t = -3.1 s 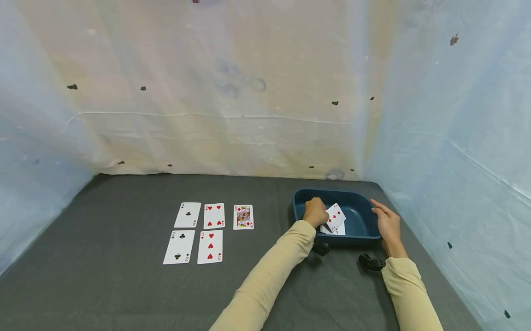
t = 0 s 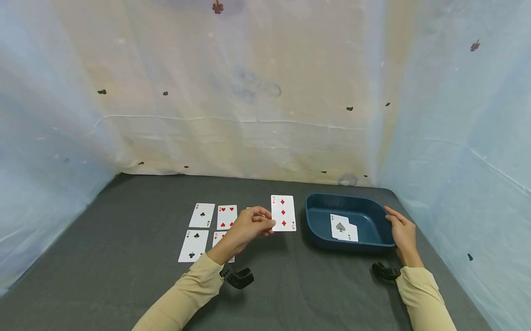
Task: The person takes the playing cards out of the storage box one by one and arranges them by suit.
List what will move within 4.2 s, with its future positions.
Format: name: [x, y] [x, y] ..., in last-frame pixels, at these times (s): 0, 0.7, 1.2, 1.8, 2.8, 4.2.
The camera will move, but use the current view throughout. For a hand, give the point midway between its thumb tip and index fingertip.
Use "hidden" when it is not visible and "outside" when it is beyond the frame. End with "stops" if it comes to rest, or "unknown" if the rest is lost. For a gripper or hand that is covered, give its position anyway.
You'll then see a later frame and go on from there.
three of diamonds playing card: hidden [261, 233] [255, 243] [254, 247] [255, 249] hidden

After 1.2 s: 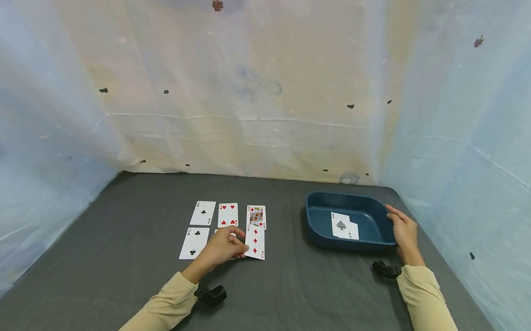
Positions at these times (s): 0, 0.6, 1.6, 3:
left hand: [243, 244] [242, 248] [261, 230] [319, 202]

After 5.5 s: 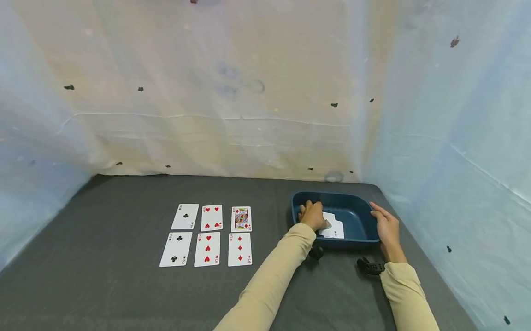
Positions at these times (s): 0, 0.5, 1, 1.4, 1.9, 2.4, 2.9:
ace of spades playing card: [327, 224] [329, 225] [332, 224] [333, 224] [334, 222] [335, 218] [326, 212]
left hand: [323, 221] [323, 225] [325, 221] [328, 217] [330, 213] [329, 208] [319, 203]

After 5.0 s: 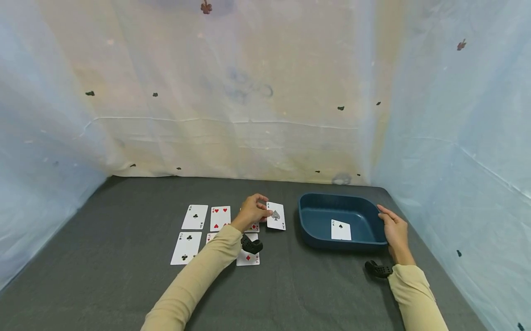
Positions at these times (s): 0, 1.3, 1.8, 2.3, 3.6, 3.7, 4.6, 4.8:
left hand: [267, 208] [268, 209] [279, 199] [301, 194] [338, 215] [338, 218] [334, 229] [333, 229]

